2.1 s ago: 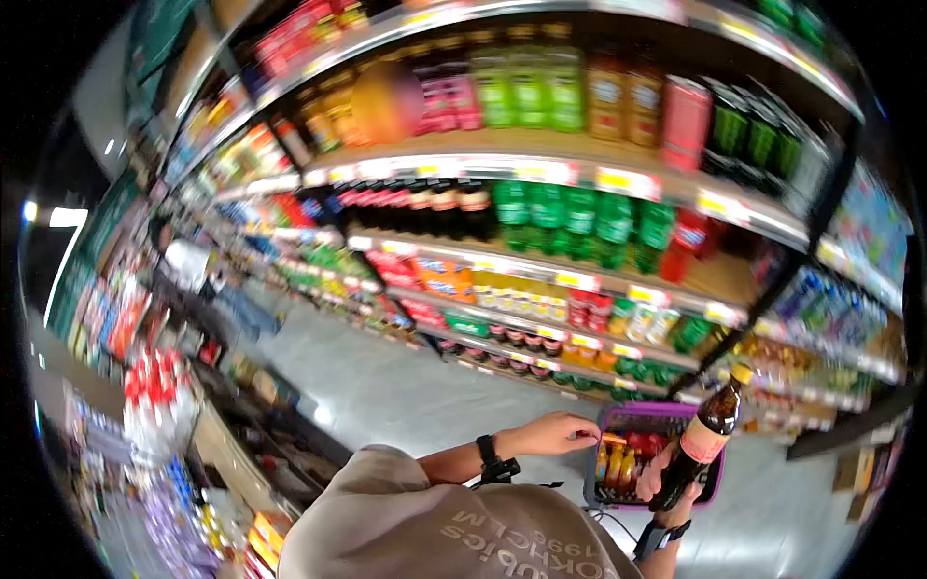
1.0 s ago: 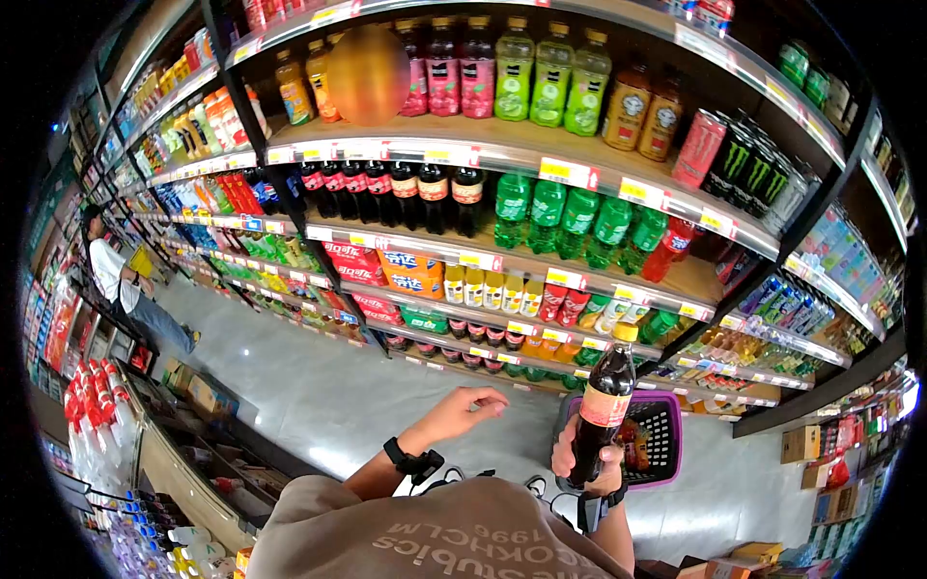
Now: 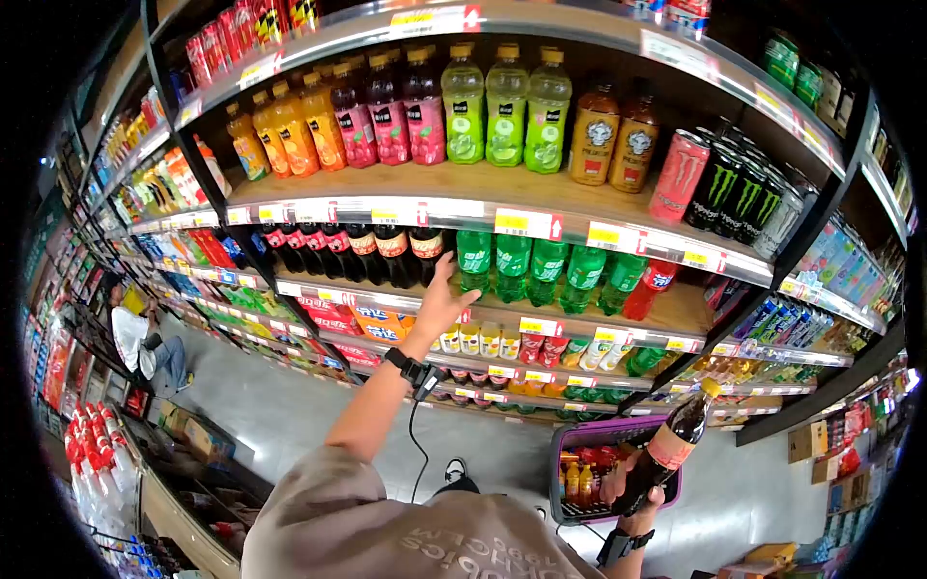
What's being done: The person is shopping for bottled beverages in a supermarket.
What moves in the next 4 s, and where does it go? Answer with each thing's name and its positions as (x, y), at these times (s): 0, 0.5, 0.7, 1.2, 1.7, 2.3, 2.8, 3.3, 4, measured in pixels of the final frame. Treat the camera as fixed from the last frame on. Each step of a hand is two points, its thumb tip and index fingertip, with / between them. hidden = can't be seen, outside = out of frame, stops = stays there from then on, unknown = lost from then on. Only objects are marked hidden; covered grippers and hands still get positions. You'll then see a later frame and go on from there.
cola bottle with yellow cap: (668, 449) (594, 402) (594, 389) (604, 374) (616, 373) (611, 371) (593, 360) (596, 365) (602, 367)
left hand: (478, 296)/(450, 256) (485, 287)/(466, 250) (489, 286)/(469, 249) (498, 283)/(473, 247) (502, 281)/(474, 246) (441, 290)/(444, 261) (429, 275)/(432, 269) stops
right hand: (654, 493)/(631, 466) (580, 450)/(565, 424) (581, 437)/(565, 414) (593, 421)/(573, 397) (606, 420)/(585, 397) (605, 414)/(584, 395) (587, 408)/(567, 387) (590, 408)/(571, 389) (593, 414)/(576, 392)

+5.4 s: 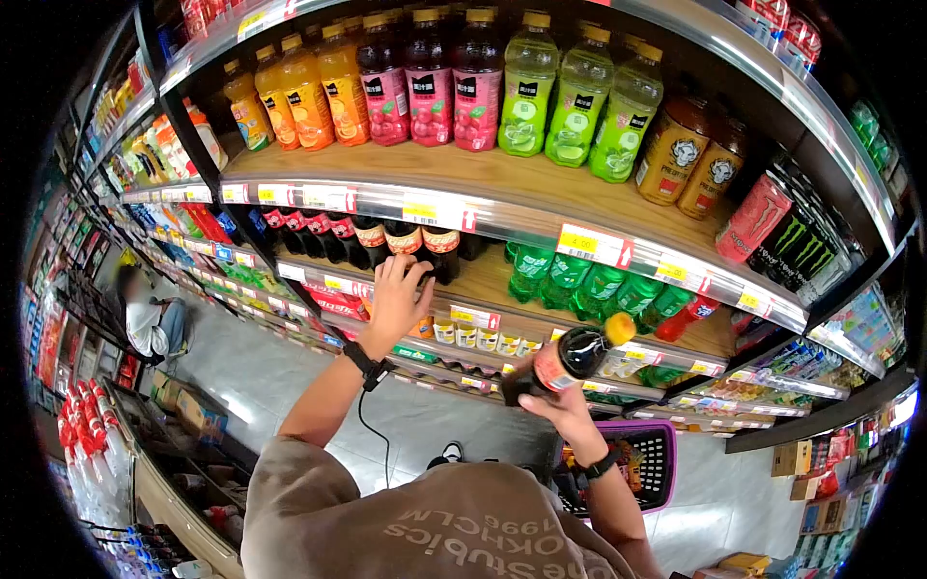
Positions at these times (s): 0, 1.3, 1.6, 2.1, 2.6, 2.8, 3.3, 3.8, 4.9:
cola bottle with yellow cap: (559, 365) (482, 252) stops
left hand: (430, 280)/(429, 266) (414, 266)/(406, 263) (424, 273)/(415, 268) (446, 287)/(438, 281) (508, 373)/(505, 372) (479, 322)/(477, 315) (426, 246)/(398, 224) (426, 253)/(398, 239) (553, 457)/(552, 450)
right hand: (523, 400)/(526, 365) (458, 265)/(488, 244) (459, 266)/(490, 244) (468, 306)/(497, 279) (609, 447)/(606, 438) (619, 466)/(614, 457) (617, 462)/(612, 453) (631, 475)/(625, 465) (587, 576)/(584, 576)

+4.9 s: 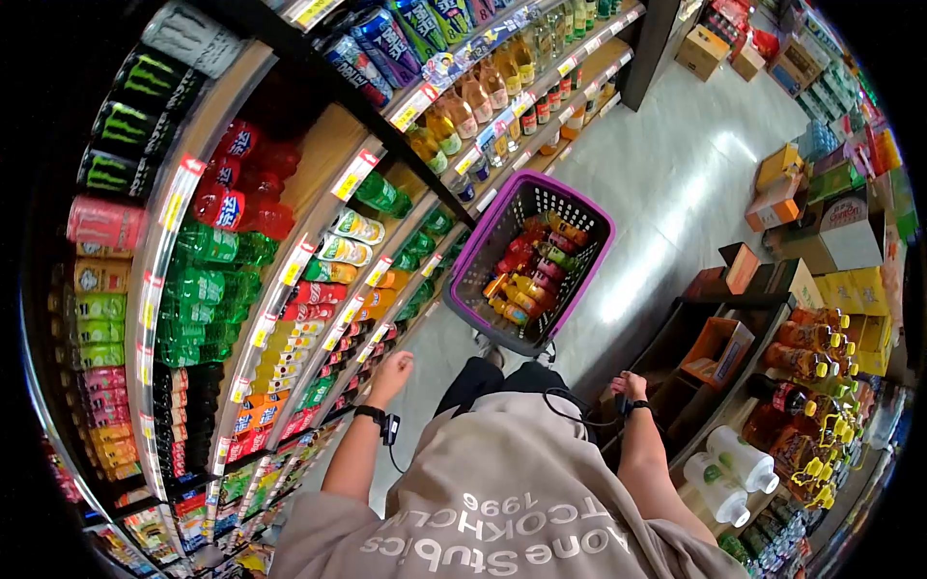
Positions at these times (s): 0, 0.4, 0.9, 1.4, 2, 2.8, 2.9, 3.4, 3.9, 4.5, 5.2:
red soda bottle with blue cap: (510, 265) (510, 265) (510, 265) (510, 265) (510, 265) (510, 265) (510, 265) (510, 265) (511, 268) (517, 273) (534, 267)
pink-label juice bottle: (546, 282) (546, 282) (546, 282) (546, 282) (546, 282) (542, 268) (542, 266) (549, 259) stops
left hand: (412, 365)/(410, 358) (445, 338)/(443, 335) (464, 307)/(463, 307) (485, 285)/(485, 287) (534, 295)/(532, 297) (513, 302)/(512, 304) (516, 303)/(515, 305) (511, 312)/(510, 315) (511, 310)/(510, 312) (504, 305)/(504, 306) (516, 293)/(515, 295)
right hand: (623, 369)/(620, 372) (597, 335)/(595, 339) (557, 304)/(557, 308) (551, 299)/(551, 305) (542, 276)/(545, 279) (542, 262)/(549, 262) (539, 258)/(546, 252) (525, 256)/(532, 241) (517, 264)/(526, 249) (518, 266)/(529, 268) (535, 261)/(545, 258)

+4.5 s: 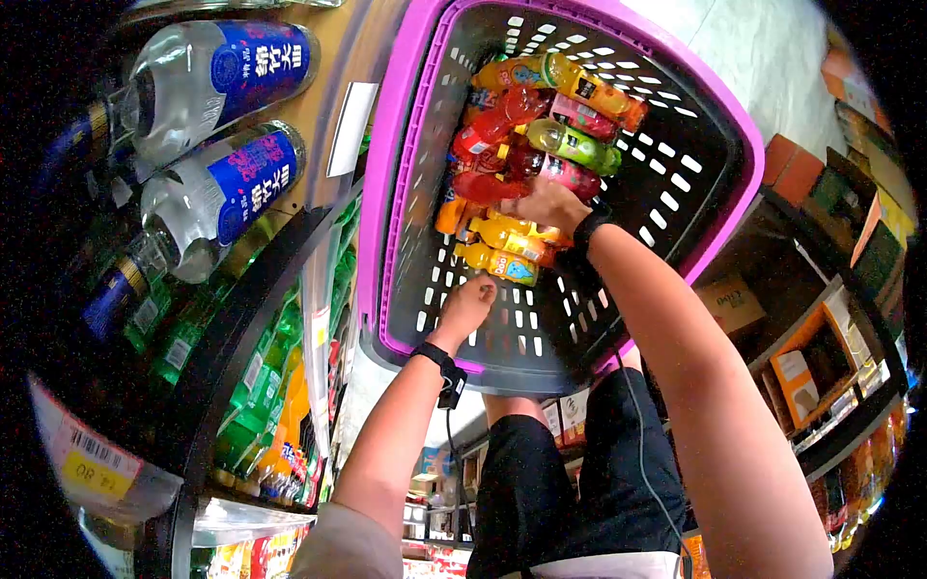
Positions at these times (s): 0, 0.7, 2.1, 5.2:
red soda bottle with blue cap: (492, 190) (532, 186) (573, 231) hidden
left hand: (492, 292)/(491, 288) (512, 282)/(510, 274) (494, 324)/(490, 318) unknown
right hand: (500, 213)/(520, 195) (546, 217)/(562, 184) (573, 281)/(600, 264) unknown

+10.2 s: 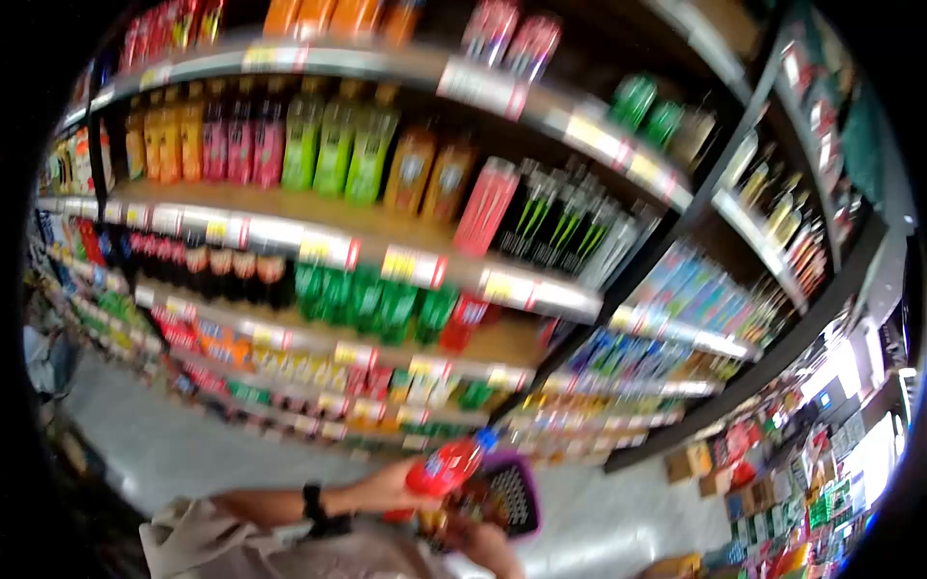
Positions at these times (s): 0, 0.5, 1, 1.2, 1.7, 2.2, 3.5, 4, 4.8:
red soda bottle with blue cap: (442, 470) (473, 485) (505, 499) (518, 505) (568, 556) (549, 546) (461, 452) (563, 531) (586, 540)

